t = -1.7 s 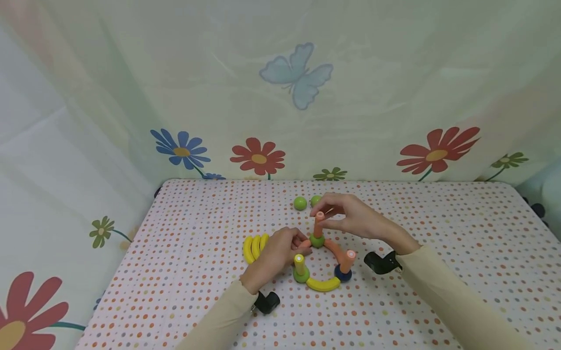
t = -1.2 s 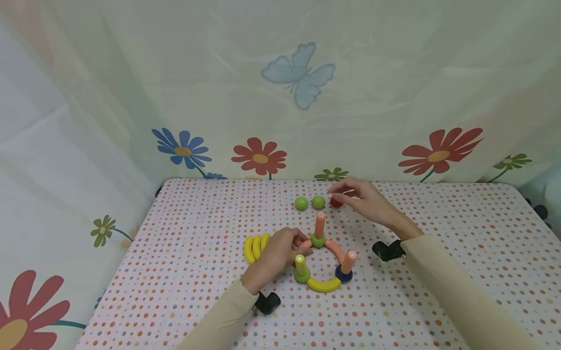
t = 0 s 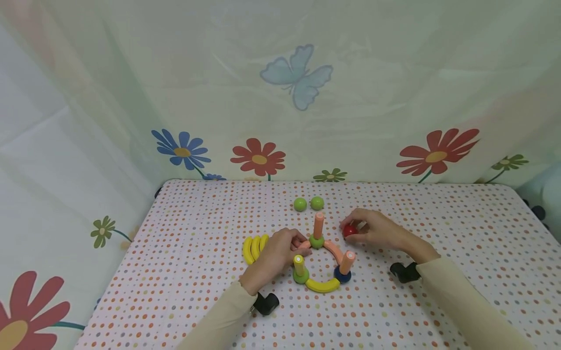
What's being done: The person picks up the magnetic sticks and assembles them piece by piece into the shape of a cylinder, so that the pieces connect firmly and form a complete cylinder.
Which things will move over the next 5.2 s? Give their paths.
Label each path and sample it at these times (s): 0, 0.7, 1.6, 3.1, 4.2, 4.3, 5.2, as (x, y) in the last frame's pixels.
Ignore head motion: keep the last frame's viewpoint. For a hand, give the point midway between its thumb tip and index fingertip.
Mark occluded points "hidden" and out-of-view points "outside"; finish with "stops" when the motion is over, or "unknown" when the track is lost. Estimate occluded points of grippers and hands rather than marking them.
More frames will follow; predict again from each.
red magnetic ball: (350, 231) (342, 204) (322, 211) stops
green magnetic ball: (317, 203) (317, 203) hidden (338, 220) (356, 216) (359, 220) (356, 252)
right hand: (355, 234) (349, 211) (329, 220) (344, 223) (362, 220) (364, 226) (361, 269)

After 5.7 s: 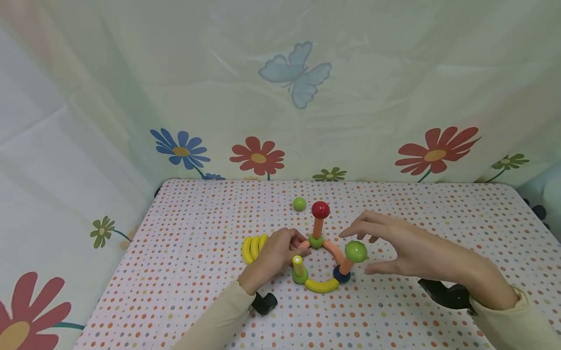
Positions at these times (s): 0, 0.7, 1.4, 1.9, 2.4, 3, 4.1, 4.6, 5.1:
green magnetic ball: (299, 204) (299, 204) (299, 206) (286, 222) (298, 257) stops
yellow curved magnetic stick: (263, 241) (263, 241) (263, 241) (263, 241) hidden hidden (276, 249) (287, 234) (300, 224)
left hand: (320, 249) (315, 233) (313, 208) (304, 229) (316, 266) (316, 265) (288, 253) (303, 233) (317, 224)
right hand: (363, 257) (356, 279) (350, 280) (350, 279) (349, 278) (350, 278) (362, 264) (336, 211) (331, 216)

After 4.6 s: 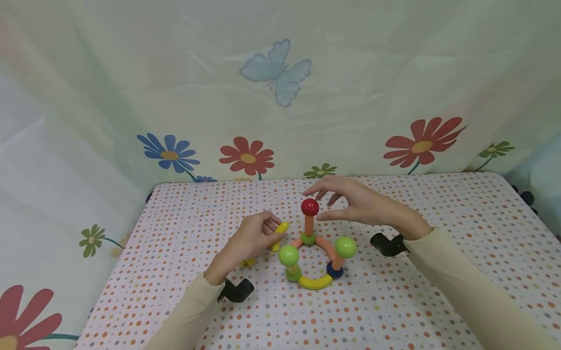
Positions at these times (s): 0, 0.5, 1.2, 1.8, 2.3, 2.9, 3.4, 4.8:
red magnetic ball: (309, 207) (310, 207) (311, 208) (311, 206) (311, 206) (311, 206) (311, 206) (329, 211)
green magnetic ball: (345, 247) (345, 247) (345, 247) (345, 247) (345, 247) (345, 247) (345, 247) (341, 261)
green magnetic ball: (288, 256) (288, 256) (288, 256) (288, 256) (288, 252) (290, 246) (290, 247) (290, 233)
yellow curved magnetic stick: (279, 233) (290, 222) (290, 220) (289, 219) (291, 218) (289, 218) (289, 220) (302, 211)
left hand: (295, 232) (307, 222) (308, 216) (306, 215) (306, 216) (305, 214) (307, 215) (308, 259)
right hand: (325, 208) (320, 213) (322, 213) (306, 253) (297, 260) (297, 246) (346, 197) (332, 243)

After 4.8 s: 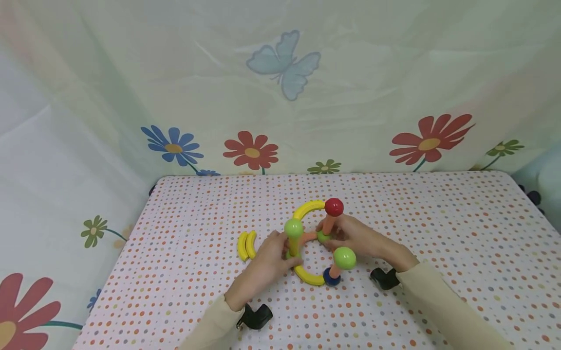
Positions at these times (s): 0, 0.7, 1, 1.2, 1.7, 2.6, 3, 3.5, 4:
red magnetic ball: (334, 207) (345, 238) (344, 237) (344, 237) (344, 237) (344, 237) (344, 237) (344, 237) hidden
green magnetic ball: (345, 258) (291, 248) stops
green magnetic ball: (294, 228) (310, 204) stops
yellow curved magnetic stick: (308, 207) (335, 211) (329, 208) stops
yellow curved magnetic stick: (251, 244) (251, 244) (251, 244) (251, 244) (251, 245) (262, 242) (278, 216) (284, 216) (284, 216)
left hand: (311, 255) (316, 229) (309, 227) (296, 221) (277, 231) (283, 236) (300, 213) (307, 209) (304, 208)
right hand: (336, 240) (353, 250) (357, 205) (334, 203) (321, 207) (320, 207) (319, 207) (319, 207) (301, 250)

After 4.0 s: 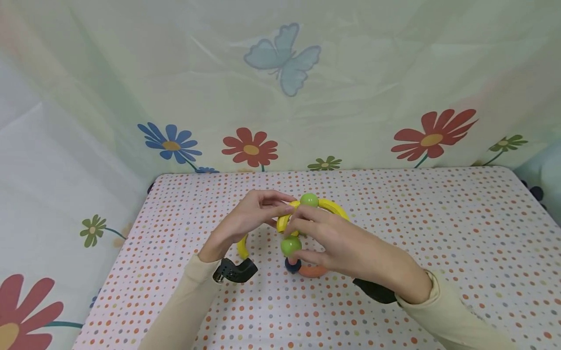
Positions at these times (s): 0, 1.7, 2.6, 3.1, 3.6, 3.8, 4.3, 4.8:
red magnetic ball: hidden (348, 235) (343, 236) (303, 255) (287, 249) stops
green magnetic ball: (291, 246) (290, 240) (288, 235) (290, 206) (300, 202) stops
green magnetic ball: (309, 200) (311, 201) (311, 198) (337, 221) (336, 235) stops
yellow curved magnetic stick: (334, 207) (335, 209) (333, 209) (329, 248) (311, 256) stops
yellow curved magnetic stick: (285, 216) (287, 213) (288, 208) (315, 202) (320, 208) stops
yellow curved magnetic stick: (242, 247) (242, 247) (242, 247) (242, 247) (242, 247) (241, 246) (240, 245) (263, 223)
multicolored magnetic ring base with three posts: (310, 271) (325, 239) (324, 238) (310, 233) (314, 235) stops
left hand: (304, 206) (313, 266) (309, 261) (305, 234) (306, 228) (289, 221) (260, 235) (284, 218)

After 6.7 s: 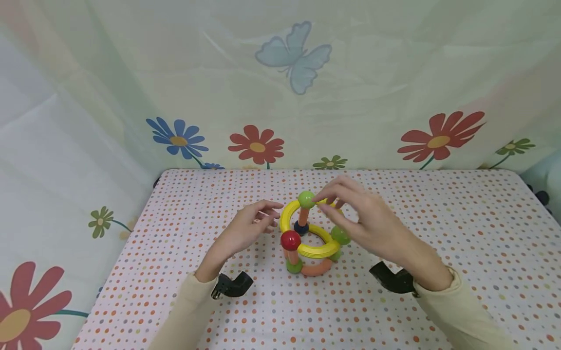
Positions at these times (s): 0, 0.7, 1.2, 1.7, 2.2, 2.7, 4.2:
red magnetic ball: (290, 240) (287, 235) (281, 228) (283, 228) (294, 238) (291, 231) hidden
yellow curved magnetic stick: (319, 252) (314, 250) (306, 247) (308, 246) (320, 250) (317, 245) hidden
left hand: (293, 217) (309, 262) (305, 247) (302, 250) (302, 251) (308, 245) unknown
right hand: (331, 211) (339, 251) (336, 257) (336, 255) (334, 251) (334, 249) unknown

